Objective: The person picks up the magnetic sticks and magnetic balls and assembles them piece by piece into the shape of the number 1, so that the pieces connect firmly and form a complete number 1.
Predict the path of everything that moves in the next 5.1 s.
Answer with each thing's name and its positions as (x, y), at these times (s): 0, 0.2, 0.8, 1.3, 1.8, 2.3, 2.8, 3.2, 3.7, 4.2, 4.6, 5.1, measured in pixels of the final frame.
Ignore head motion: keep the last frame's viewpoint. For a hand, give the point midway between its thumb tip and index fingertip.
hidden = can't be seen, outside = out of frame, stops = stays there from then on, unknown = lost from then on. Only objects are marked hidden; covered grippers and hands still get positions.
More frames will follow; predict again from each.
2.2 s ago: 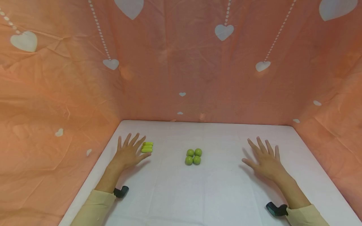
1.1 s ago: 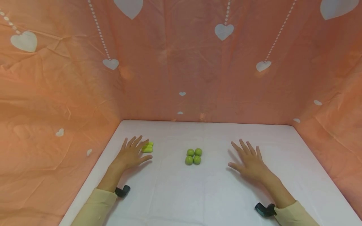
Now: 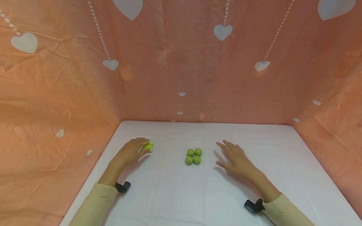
lime green magnetic stick: (149, 144) (149, 144) (149, 144) (149, 144) (149, 144) (149, 144) (150, 144) (151, 143) (153, 140) (161, 138) (168, 137) (176, 139)
green magnetic ball: (197, 160) (197, 160) (197, 160) (197, 160) (197, 160) (197, 160) (197, 161) (198, 162) (202, 160) (206, 156) (209, 152) (211, 148)
left hand: (147, 146) (147, 145) (147, 141) (146, 141) (146, 143) (146, 144) (147, 144) (147, 143) (152, 141) (160, 139) (166, 138) (173, 140)
right hand: (215, 153) (212, 154) (205, 157) (200, 159) (197, 161) (195, 161) (195, 162) (196, 163) (200, 161) (204, 157) (208, 153) (210, 149)

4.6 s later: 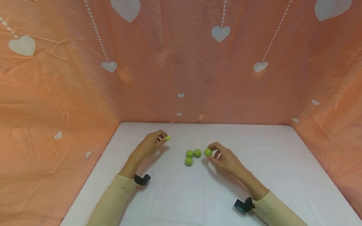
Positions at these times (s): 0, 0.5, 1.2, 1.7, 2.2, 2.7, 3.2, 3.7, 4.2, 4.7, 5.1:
lime green magnetic stick: (167, 138) (175, 141) (186, 144) (196, 144) (201, 146) (203, 149) (204, 149) (205, 149) (206, 149) (208, 149) (209, 149)
green magnetic ball: (208, 153) (210, 149) (213, 145) (214, 142) (216, 141) (215, 143) (212, 145) (212, 145) (213, 145) (216, 143) (216, 144)
left hand: (166, 139) (173, 142) (184, 146) (193, 146) (198, 148) (200, 151) (201, 152) (201, 152) (202, 153) (199, 151) (197, 152)
right hand: (207, 154) (209, 150) (211, 145) (212, 143) (213, 142) (211, 143) (210, 145) (210, 145) (211, 145) (213, 144) (214, 144)

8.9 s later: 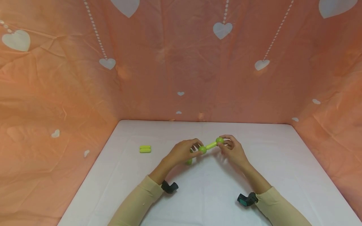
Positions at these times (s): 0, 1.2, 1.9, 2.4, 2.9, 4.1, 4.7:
green magnetic ball: (219, 141) (217, 149) (217, 148) (217, 149) (215, 150) (218, 144) (218, 144)
left hand: (201, 151) (200, 153) (200, 152) (201, 152) (201, 152) (192, 147) (176, 147)
right hand: (217, 141) (216, 147) (211, 150) (206, 152) stops

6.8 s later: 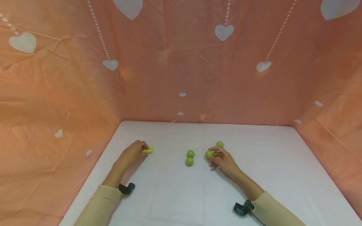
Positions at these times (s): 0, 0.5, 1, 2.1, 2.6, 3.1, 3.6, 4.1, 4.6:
lime green magnetic stick: (147, 151) (148, 153) (148, 154) (154, 150) (167, 151) (178, 152) (188, 154) (194, 157) (200, 159)
left hand: (145, 153) (145, 154) (145, 155) (153, 152) (164, 153) (176, 154) (184, 156) (192, 159) (197, 162)

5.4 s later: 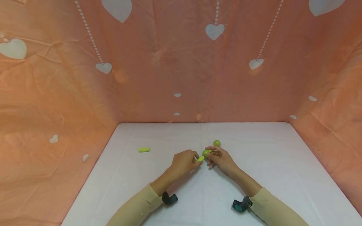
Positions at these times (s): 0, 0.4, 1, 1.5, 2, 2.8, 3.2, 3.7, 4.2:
left hand: (198, 162) (198, 161) (195, 157) (187, 160) (187, 162) (182, 164) (182, 165) (185, 166) (187, 168)

